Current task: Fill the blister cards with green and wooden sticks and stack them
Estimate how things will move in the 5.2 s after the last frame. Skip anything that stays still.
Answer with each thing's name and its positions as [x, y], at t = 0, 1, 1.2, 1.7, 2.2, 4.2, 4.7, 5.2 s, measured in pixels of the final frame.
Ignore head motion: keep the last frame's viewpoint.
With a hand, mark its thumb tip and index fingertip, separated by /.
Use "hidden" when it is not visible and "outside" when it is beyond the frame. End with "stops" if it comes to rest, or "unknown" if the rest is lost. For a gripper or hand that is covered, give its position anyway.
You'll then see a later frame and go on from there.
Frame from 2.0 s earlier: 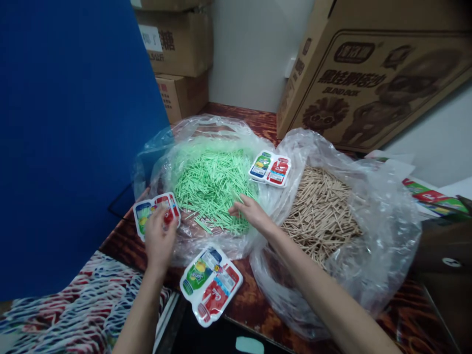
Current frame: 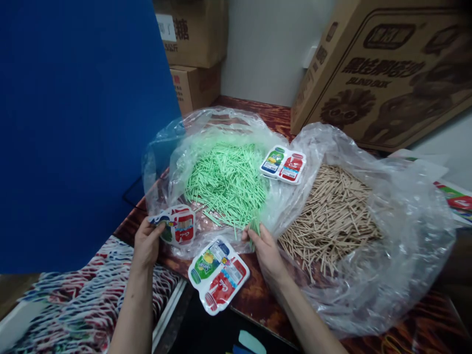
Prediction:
small stack of green and red soda-print pouches: [175, 224] [186, 232] [185, 229] [184, 226] [169, 221] [176, 217] stops
bunch of green sticks: [254, 227] [248, 246] [252, 239] hidden hidden [251, 230] [255, 254] [256, 259]
left hand: [165, 222]/[161, 217] [182, 229]/[177, 219] [178, 222]/[176, 219] [177, 224]/[177, 217] [169, 219]/[165, 212] unknown
right hand: [248, 228]/[246, 230] [243, 249]/[243, 236] [242, 239]/[239, 235] [208, 224]/[203, 225] [212, 215]/[214, 221] [247, 231]/[242, 233] [248, 254]/[244, 256] [249, 258]/[242, 259]

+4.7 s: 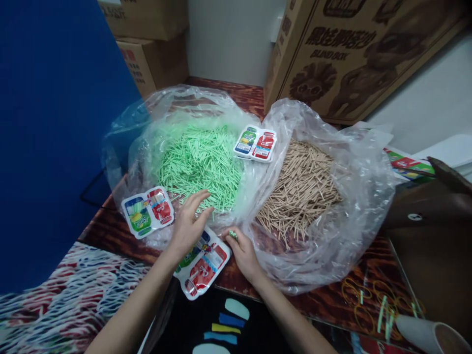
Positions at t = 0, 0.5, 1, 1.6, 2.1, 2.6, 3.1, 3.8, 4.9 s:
green and red soda-print pouch: [202, 263] [203, 260] [204, 257] [197, 254] [190, 244] [193, 254] [200, 253] [203, 259] [233, 264]
bunch of green sticks: [233, 234] [234, 238] [235, 238] [234, 238] [234, 237] [234, 237] [233, 236] [237, 237] [251, 213]
left hand: [210, 206]/[212, 194] [200, 244]/[194, 231] [197, 245]/[188, 238] [188, 236]/[186, 240] [176, 232]/[179, 234] [178, 239]/[183, 240] [185, 235]/[188, 238] [188, 239]/[192, 243] [218, 245]/[222, 249]
right hand: [226, 235]/[223, 238] [228, 238]/[221, 241] [228, 238]/[222, 241] [227, 238]/[222, 241] [229, 237]/[224, 240] [211, 210]/[211, 216] [227, 236]/[224, 241] [229, 237]/[223, 241] [252, 206]/[250, 208]

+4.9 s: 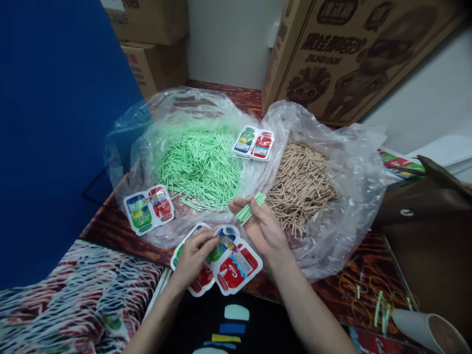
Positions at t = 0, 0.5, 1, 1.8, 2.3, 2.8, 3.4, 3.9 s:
green and red soda-print pouch: [232, 259] [235, 248] [236, 243] [245, 251] [241, 248] [224, 239] [232, 244] [238, 243]
bunch of green sticks: [250, 207] [233, 222] hidden hidden hidden hidden hidden hidden
left hand: [218, 239]/[221, 243] [219, 233]/[224, 230] [223, 234]/[226, 229] [245, 245]/[245, 248] [244, 242]/[242, 243] [233, 235]/[230, 239] [240, 239]/[235, 243] [248, 238]/[243, 242]
right hand: [251, 200]/[249, 202] [238, 228]/[233, 209] [239, 236]/[230, 232] [252, 234]/[259, 250] [246, 232]/[255, 245] [269, 211]/[265, 214] [274, 205]/[274, 208] [288, 200]/[293, 205]

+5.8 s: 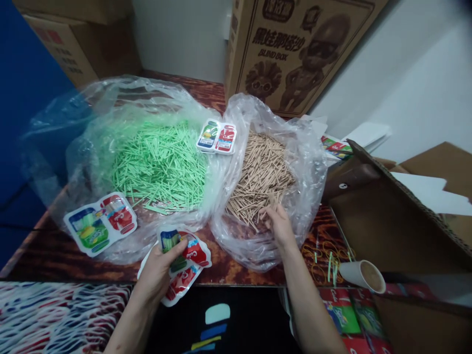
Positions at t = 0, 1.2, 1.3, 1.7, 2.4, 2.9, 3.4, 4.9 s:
green and red soda-print pouch: [185, 250] [197, 244] [197, 244] [196, 244] [211, 244] [212, 241] [215, 242] [91, 229]
bunch of wooden-brown sticks: [274, 205] [238, 229] [238, 229] [239, 232] [240, 232] [237, 211] [231, 222] hidden
left hand: [190, 241]/[188, 239] [204, 236]/[201, 234] [203, 236]/[200, 234] [202, 236]/[199, 235] [217, 243]/[218, 241] [219, 242]/[216, 240] [218, 239]/[215, 236] [80, 225]/[76, 222]
right hand: [266, 208]/[266, 210] [234, 231]/[228, 230] [233, 231]/[227, 231] [232, 231]/[225, 232] [231, 231]/[223, 231] [241, 198]/[243, 197] [234, 208]/[234, 211] [201, 216]/[196, 220]

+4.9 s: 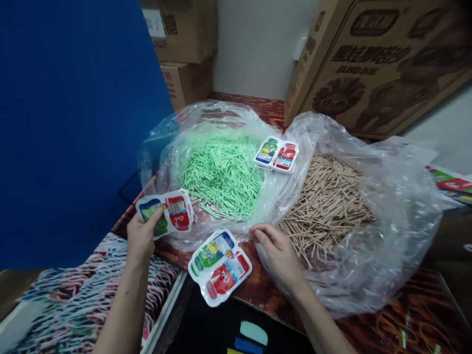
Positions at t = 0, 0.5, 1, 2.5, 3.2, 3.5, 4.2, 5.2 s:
green and red soda-print pouch: [220, 267] [220, 267] [220, 267] [223, 266] [222, 261] [217, 257] [211, 245] [240, 265]
bunch of green sticks: hidden hidden hidden [252, 245] [255, 248] [254, 247] [252, 248] [263, 217]
left hand: [163, 208]/[159, 206] [177, 205]/[165, 192] [194, 205]/[195, 200] [219, 246]/[215, 235] [213, 239]/[210, 246] [203, 237]/[206, 236] [207, 234]/[202, 245] [231, 249]/[235, 253]
right hand: [255, 229]/[249, 232] [212, 194]/[217, 191] [223, 191]/[221, 193] [246, 243]/[240, 243] [245, 243]/[240, 244] [244, 243]/[238, 244] [243, 243]/[237, 245] [261, 202]/[263, 207]

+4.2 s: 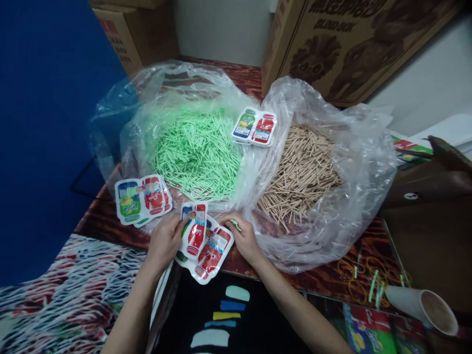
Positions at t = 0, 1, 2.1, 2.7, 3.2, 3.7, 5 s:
green and red soda-print pouch: [192, 230] [223, 245] [231, 236] [240, 231] [252, 244] [248, 190] [241, 190]
bunch of green sticks: [235, 225] [243, 194] hidden hidden hidden hidden hidden
left hand: [187, 220]/[184, 231] [214, 231]/[218, 234] [217, 222]/[220, 220] [219, 224]/[217, 223] [262, 241]/[251, 246] [258, 188]/[252, 187] [252, 188]/[247, 188]
right hand: [226, 222]/[220, 225] [239, 179]/[242, 184] [238, 220]/[228, 216] [256, 224]/[247, 221] [264, 231]/[273, 249] [248, 211]/[239, 206] [296, 157]/[297, 164]

